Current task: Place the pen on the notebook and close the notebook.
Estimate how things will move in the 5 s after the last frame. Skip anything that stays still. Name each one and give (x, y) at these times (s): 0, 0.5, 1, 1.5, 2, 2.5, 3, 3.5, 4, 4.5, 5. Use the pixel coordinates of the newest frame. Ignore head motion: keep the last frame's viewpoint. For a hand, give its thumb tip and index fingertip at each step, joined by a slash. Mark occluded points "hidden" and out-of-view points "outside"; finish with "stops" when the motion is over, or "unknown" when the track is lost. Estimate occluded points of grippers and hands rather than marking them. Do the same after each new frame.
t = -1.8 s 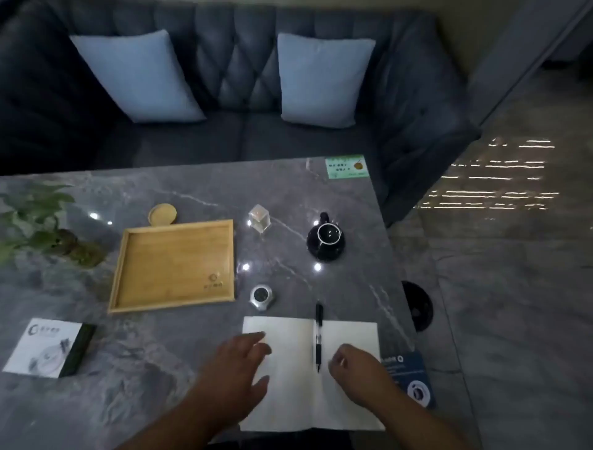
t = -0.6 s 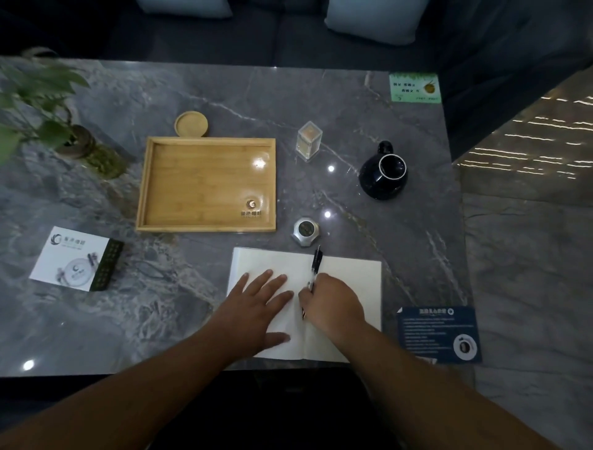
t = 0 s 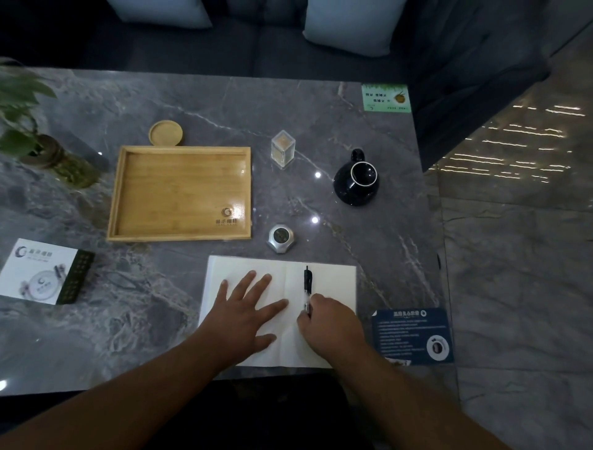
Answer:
black pen: (308, 297) (334, 297) (362, 298) (381, 300) stops
notebook with apple cover: (280, 312) (280, 312) (280, 312) (280, 312) (280, 312) (281, 314) (316, 320) (322, 315) stops
left hand: (274, 334)/(284, 293) (273, 335)/(284, 295) (274, 335)/(283, 296) (274, 334)/(282, 294) (234, 327)/(187, 318) (232, 312)/(215, 310) (306, 328)/(299, 331) (364, 317)/(342, 311) (332, 378)/(338, 323) (334, 366)/(342, 330) (353, 380)/(334, 348)
right hand: (301, 307)/(307, 312) (332, 305)/(338, 313) (357, 306)/(362, 313) (375, 306)/(378, 316) (342, 326)/(340, 315) (342, 325)/(334, 318) (343, 323)/(333, 311) (363, 308)/(354, 315) (355, 312)/(363, 314) (361, 306)/(366, 319) (346, 316)/(345, 317)

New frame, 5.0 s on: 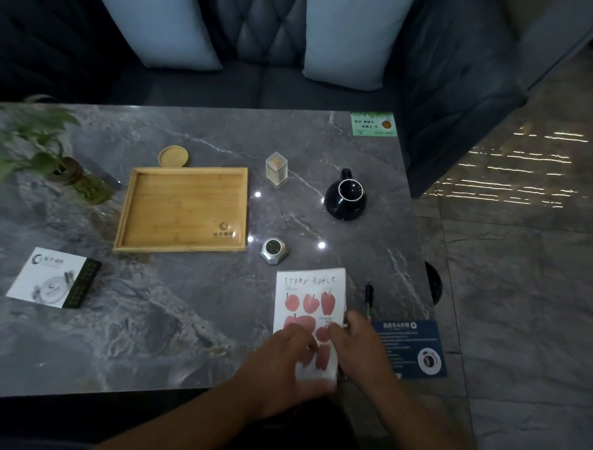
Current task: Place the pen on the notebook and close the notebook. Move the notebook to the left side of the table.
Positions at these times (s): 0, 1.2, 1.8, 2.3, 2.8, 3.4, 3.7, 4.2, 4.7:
black pen: (369, 308) (364, 308) (332, 274) (301, 279) (303, 278) (315, 259) (315, 260) (323, 262) (328, 223)
notebook with apple cover: (309, 325) (280, 325) (296, 322) (291, 319) (296, 317) (335, 327) (337, 327) (342, 330) (341, 298)
left hand: (333, 382)/(317, 353) (227, 305)/(228, 306) (245, 303)/(245, 307) (243, 300)/(246, 298) (269, 299)/(271, 300) (331, 315)/(310, 313) (326, 324)/(305, 310) (329, 325)/(323, 309) (324, 281)/(319, 272)
right hand: (330, 322)/(329, 323) (361, 312)/(370, 327) (332, 274)/(337, 282) (303, 278)/(308, 285) (307, 296)/(313, 308) (350, 297)/(342, 310) (358, 323)/(360, 323) (361, 331)/(376, 326) (366, 304)/(370, 298)

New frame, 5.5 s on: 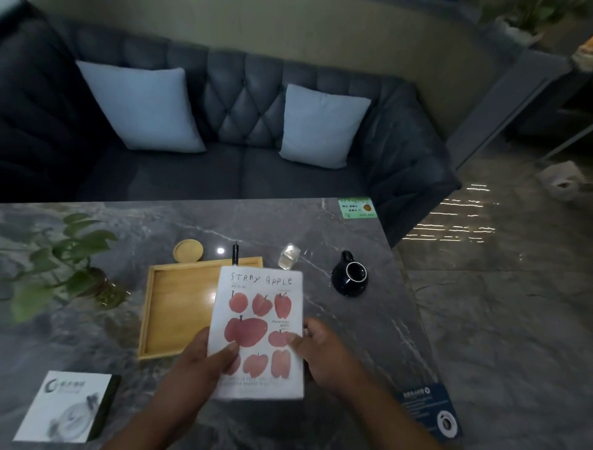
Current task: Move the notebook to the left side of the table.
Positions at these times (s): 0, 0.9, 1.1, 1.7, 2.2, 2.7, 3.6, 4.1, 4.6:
black pen: (235, 254) (245, 253) (223, 255) (44, 319) outside outside outside outside outside
notebook with apple cover: (258, 332) (277, 331) (250, 337) (6, 433) outside outside outside outside outside
left hand: (234, 343)/(235, 332) (248, 336)/(248, 327) (225, 345)/(225, 333) (7, 445)/(26, 418) outside outside outside outside outside
right hand: (287, 336)/(284, 333) (304, 336)/(303, 347) (286, 332)/(284, 345) (117, 375)/(115, 373) outside outside outside outside outside

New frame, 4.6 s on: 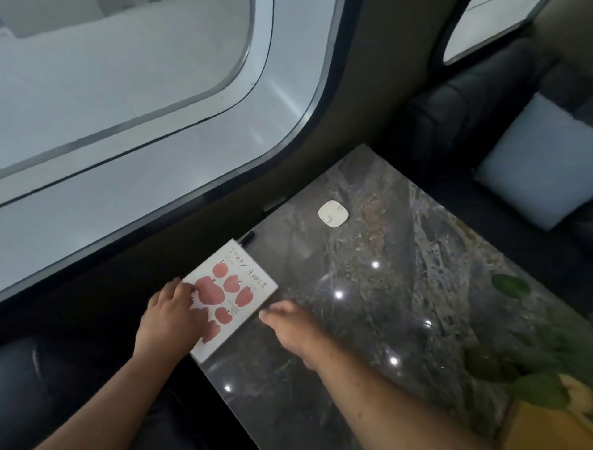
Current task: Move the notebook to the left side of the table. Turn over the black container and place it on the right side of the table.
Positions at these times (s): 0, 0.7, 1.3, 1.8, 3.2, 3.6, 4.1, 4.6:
notebook with apple cover: (222, 296) (238, 316) hidden hidden hidden hidden hidden hidden
left hand: (201, 312)/(195, 290) (357, 402)/(354, 375) outside outside outside outside outside outside
right hand: (262, 312)/(265, 316) outside/(446, 430) outside outside outside outside outside outside

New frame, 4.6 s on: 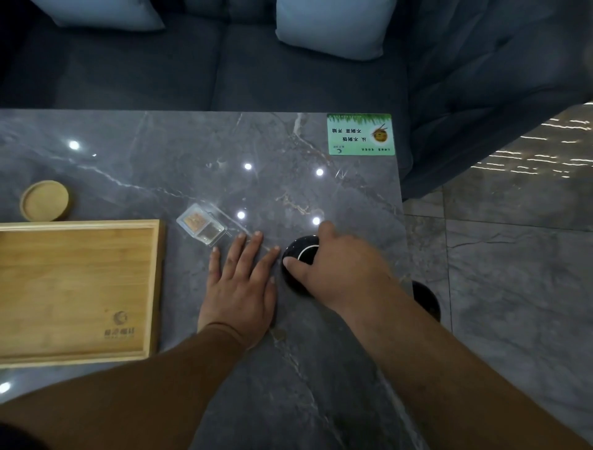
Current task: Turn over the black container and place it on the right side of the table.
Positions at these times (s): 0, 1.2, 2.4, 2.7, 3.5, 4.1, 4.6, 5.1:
black cup with white inside: (308, 264) (305, 265) (305, 226) (315, 232) (381, 270) (384, 282) (390, 291) (393, 295)
right hand: (285, 254)/(320, 227) (289, 293)/(282, 266) (304, 234)/(304, 236) (318, 236)/(334, 227) (390, 314)/(365, 318) (389, 324)/(370, 331) (395, 333)/(381, 336) (384, 380)/(390, 365)

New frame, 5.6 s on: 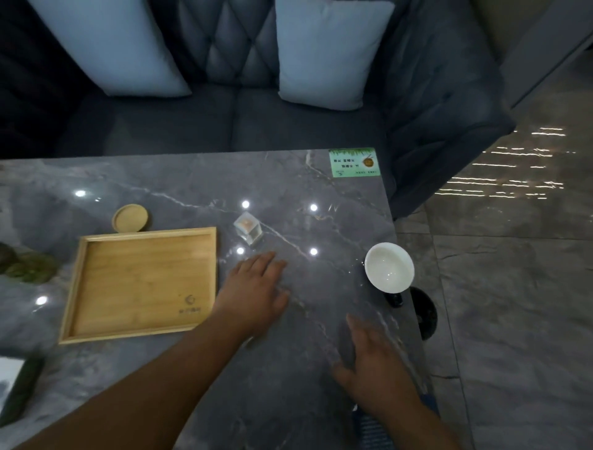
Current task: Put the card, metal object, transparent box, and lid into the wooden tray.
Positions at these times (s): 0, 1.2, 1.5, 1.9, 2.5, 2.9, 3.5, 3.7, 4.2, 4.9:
white and green card box: (14, 388) (14, 388) (17, 370) (51, 337) (103, 291) (108, 305) (98, 310) (95, 310) (87, 311) (87, 311)
silver faceted metal object: hidden (223, 330) (231, 331) (237, 333) (180, 305) (178, 309) (186, 316) stops
left hand: (283, 293)/(276, 262) (18, 386)/outside (16, 380)/outside (70, 333)/(15, 308) (114, 283)/(63, 265) (123, 296)/(81, 276) (115, 307)/(72, 278) (97, 299)/(66, 277) (101, 264)/(76, 240) (134, 224)/(112, 201)
right hand: (329, 359)/(348, 311) (218, 353)/(226, 315) (222, 350)/(229, 318) (229, 347)/(231, 316) (173, 315)/(165, 294) (174, 316)/(159, 299) (178, 325)/(163, 305) (174, 315)/(170, 290) (225, 257)/(245, 243) (231, 240)/(247, 230)

